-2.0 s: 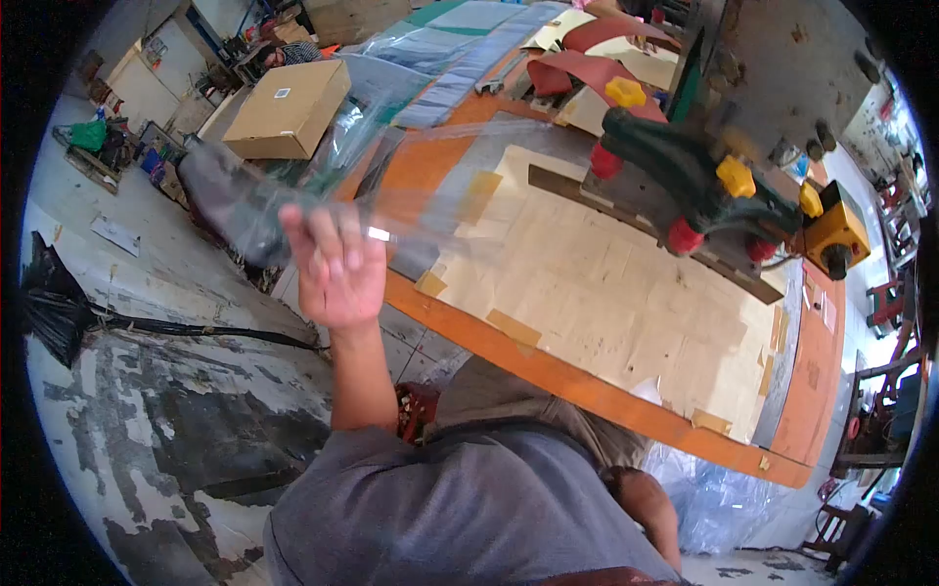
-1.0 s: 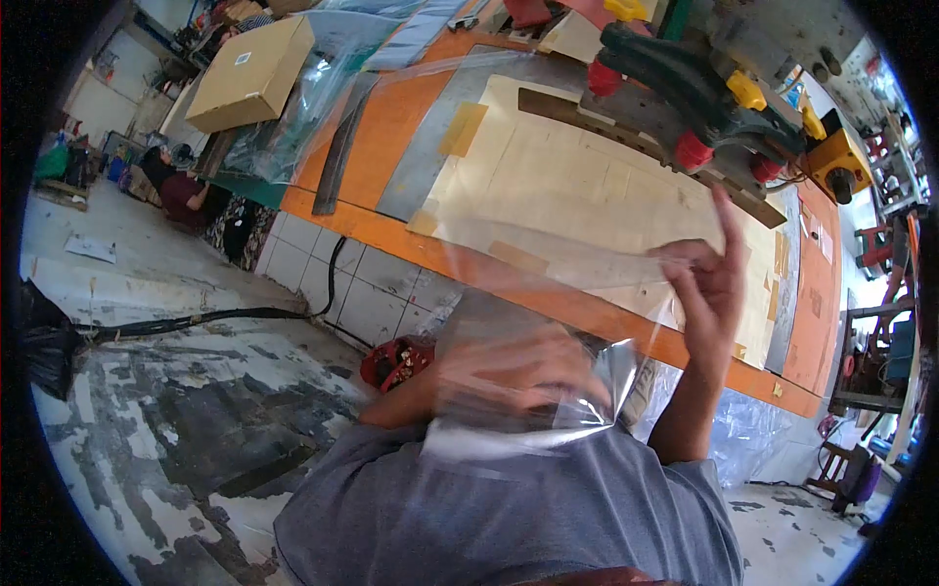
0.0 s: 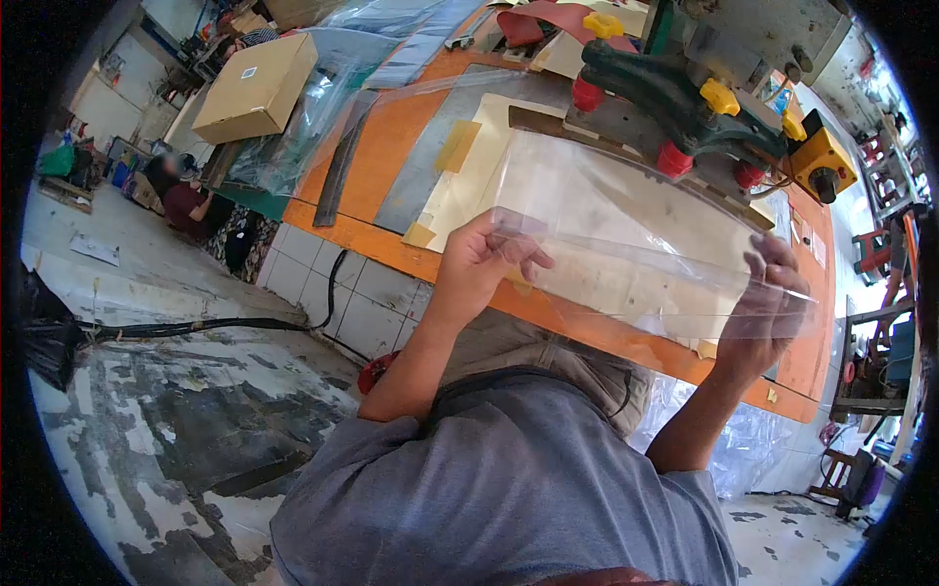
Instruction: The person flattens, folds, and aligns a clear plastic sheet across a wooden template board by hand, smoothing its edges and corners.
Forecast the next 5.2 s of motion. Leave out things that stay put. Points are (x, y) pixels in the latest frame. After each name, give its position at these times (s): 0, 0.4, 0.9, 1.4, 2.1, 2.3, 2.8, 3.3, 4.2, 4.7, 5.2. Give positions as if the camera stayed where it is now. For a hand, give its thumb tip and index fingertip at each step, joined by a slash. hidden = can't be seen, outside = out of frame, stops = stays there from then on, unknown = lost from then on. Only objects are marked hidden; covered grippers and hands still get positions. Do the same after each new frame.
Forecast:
clear plastic sheet: (638, 256) (622, 241) (607, 265) (602, 268) (571, 276) (553, 295) (609, 269) (621, 279) (648, 306) (645, 276) (618, 297)
left hand: (533, 243)/(541, 227) (509, 215)/(517, 211) (494, 199)/(502, 212) (484, 164)/(505, 168) (453, 203)/(472, 190) (483, 206)/(497, 199) (459, 181)/(510, 164) (463, 192)/(544, 215) (547, 252)/(561, 246) (569, 243)/(585, 218) (597, 327)/(611, 321)
right hand: (775, 287)/(772, 265) (813, 370)/(807, 355) (826, 380)/(821, 376) (745, 451)/(740, 437) (723, 293)/(713, 261) (702, 312)/(700, 277) (776, 318)/(777, 305) (795, 327)/(798, 321) (765, 369)/(777, 326) (798, 330)/(801, 310) (678, 315)/(660, 303)

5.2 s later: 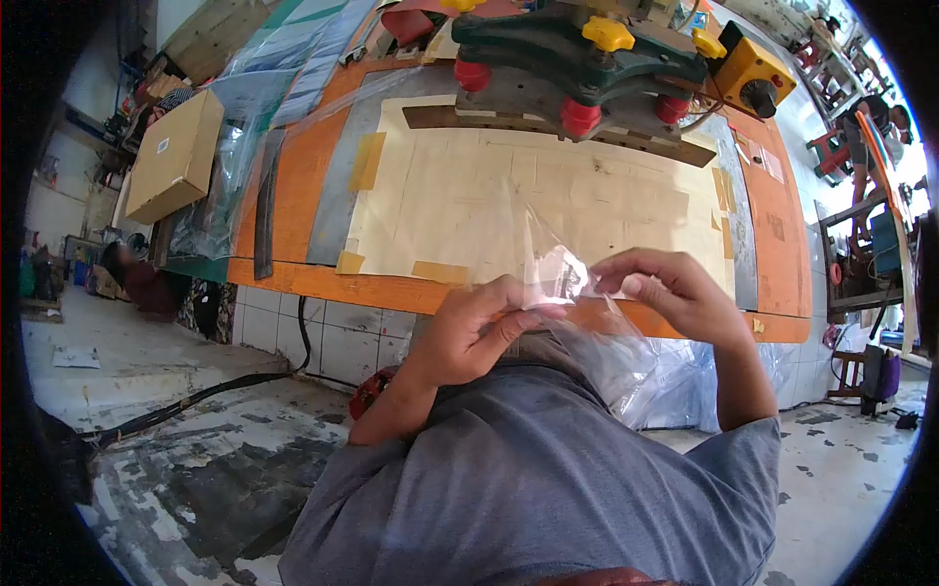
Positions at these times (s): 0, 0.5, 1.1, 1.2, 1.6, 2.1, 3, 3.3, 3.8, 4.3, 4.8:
clear plastic sheet: (550, 278) (559, 287) (566, 270) (558, 260) (581, 255) (586, 248) (560, 286) (566, 291) (571, 300) (566, 298) (575, 296)
left hand: (533, 317)/(547, 306) (527, 340)/(530, 334) (535, 283)/(550, 262) (548, 278)/(560, 252) (568, 320)/(554, 229) (498, 278)/(498, 265) (532, 308)/(531, 298) (534, 322)/(534, 311) (533, 313)/(527, 302) (528, 272)/(521, 263) (541, 258)/(532, 236)
right hand: (622, 281)/(602, 270) (624, 303)/(616, 295) (641, 260)/(648, 237) (604, 306)/(616, 271) (684, 262)/(693, 261) (721, 259)/(731, 263) (622, 267)/(601, 245) (571, 269)/(550, 244) (570, 255)/(559, 241) (601, 266)/(578, 252) (597, 273)/(610, 260)

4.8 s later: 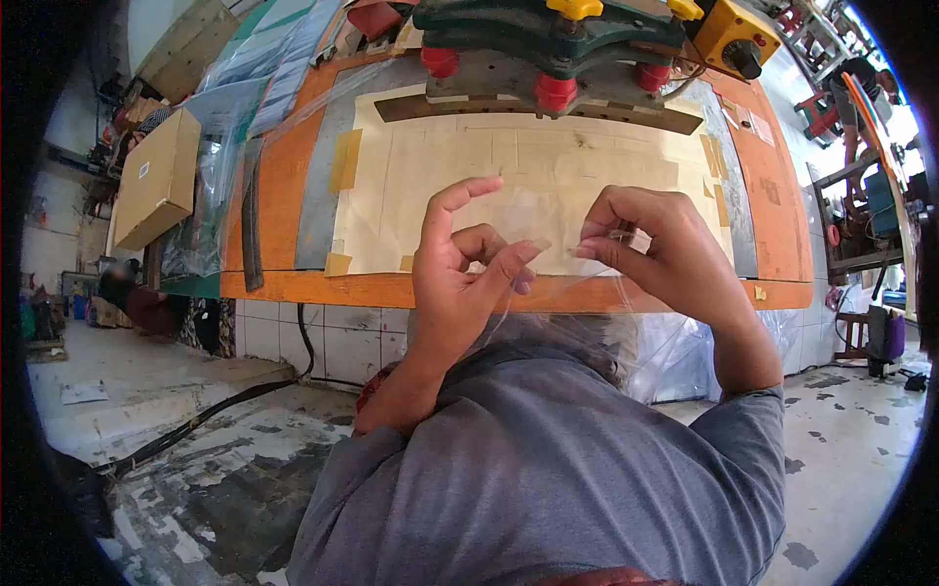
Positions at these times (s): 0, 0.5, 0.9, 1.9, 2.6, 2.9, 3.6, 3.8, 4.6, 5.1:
left hand: (525, 242)/(514, 219) (525, 245)/(534, 249) (513, 237)/(532, 250) (515, 232)/(529, 251) (514, 227)/(522, 242) (515, 222)/(527, 242) (528, 229)/(533, 240) (523, 233)/(529, 245) (398, 230)/(412, 227) (275, 234)/(306, 228)
right hand: (585, 252)/(599, 237) (588, 233)/(599, 231) (591, 238)/(598, 232) (589, 233)/(595, 236) (590, 240)/(597, 239) (590, 243)/(596, 242) (588, 239)/(595, 238) (588, 238)/(595, 237) (635, 279)/(633, 257) (676, 280)/(695, 242)

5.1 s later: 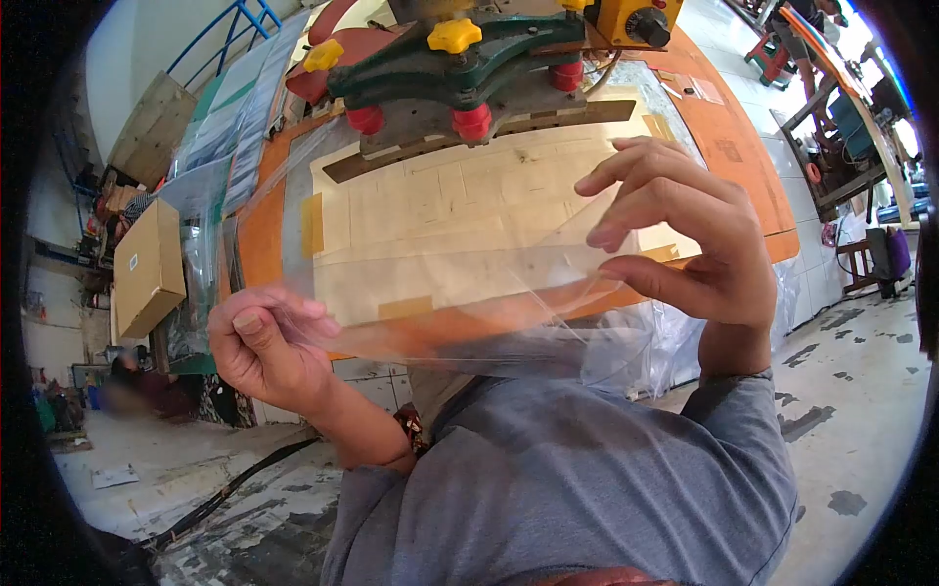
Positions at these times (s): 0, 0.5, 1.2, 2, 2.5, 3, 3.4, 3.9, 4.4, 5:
clear plastic sheet: (462, 305) (458, 302) (456, 305) (437, 314) (439, 303) (441, 296) (439, 298) (426, 296) (454, 287) (454, 301)
left hand: (241, 316)/(267, 305) (221, 279)/(250, 273) (212, 275)/(238, 272) (222, 276)/(248, 275) (250, 261)/(279, 261) (289, 261)/(318, 259) (282, 269)/(312, 266) (232, 284)/(261, 280) stops
right hand: (601, 279)/(610, 237) (616, 288)/(639, 241) (647, 268)/(624, 205) (590, 293)/(623, 272) (569, 282)/(570, 258) (554, 245)/(559, 218) (549, 271)/(543, 244) (609, 230)/(621, 212) (620, 220)/(640, 208) (600, 243)/(617, 223)

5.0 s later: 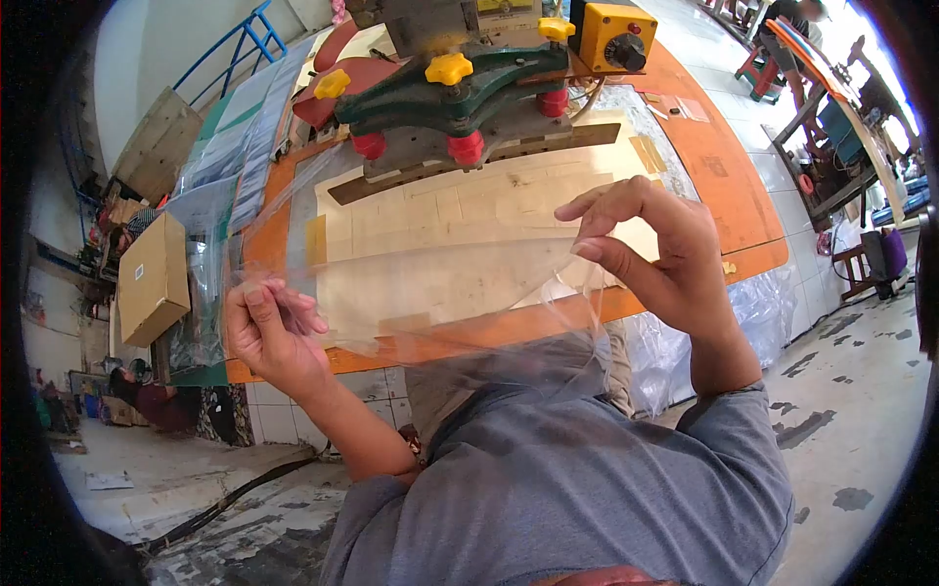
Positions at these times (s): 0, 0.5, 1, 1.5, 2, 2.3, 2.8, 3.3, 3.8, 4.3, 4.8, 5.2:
clear plastic sheet: (448, 305) (458, 305) (451, 312) (444, 316) (442, 318) (441, 323) (444, 316) (442, 319) (441, 318) (444, 308) (445, 298) (441, 299)
left hand: (246, 288)/(270, 288) (259, 287)/(278, 286) (256, 297)/(275, 295) (255, 298)/(278, 299) (257, 299)/(276, 298) (258, 303)/(276, 301) (256, 301)/(282, 304) (257, 300)/(282, 309) (262, 305)/(283, 310) (260, 304)/(285, 310) (273, 299)/(297, 303) (281, 291)/(306, 300)
right hand: (578, 251)/(593, 232) (580, 233)/(596, 201) (573, 242)/(591, 203) (564, 270)/(580, 223) (573, 279)/(592, 246) (579, 265)/(595, 252) (581, 249)/(586, 237) (539, 305)/(552, 232) (542, 269)/(566, 256) (552, 245)/(548, 250) (571, 220)/(569, 225) (570, 226)/(576, 216)

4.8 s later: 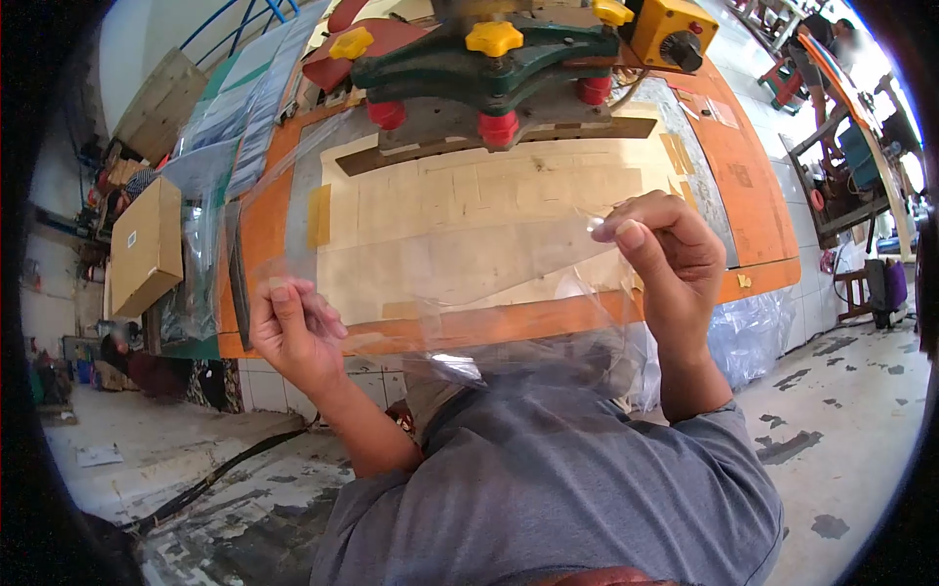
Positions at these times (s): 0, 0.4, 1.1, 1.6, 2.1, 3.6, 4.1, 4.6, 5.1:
clear plastic sheet: (469, 300) (465, 301) (473, 300) (483, 302) (500, 302) (497, 299) (524, 303) (654, 344) (608, 305)
left hand: (271, 284)/(297, 289) (280, 277)/(307, 286) (292, 278)/(324, 284) (303, 276)/(337, 293) (317, 277)/(336, 289) (310, 268)/(341, 268) (321, 268)/(345, 269) (497, 267)/(515, 282) (453, 234)/(467, 254)
right hand: (618, 229)/(614, 233) (617, 235)/(622, 224) (652, 214)/(660, 215) (663, 211)/(666, 218) (677, 212)/(676, 221) (680, 216)/(671, 225) (714, 225)/(705, 232) (825, 313)/(822, 328) (723, 237)/(730, 252)

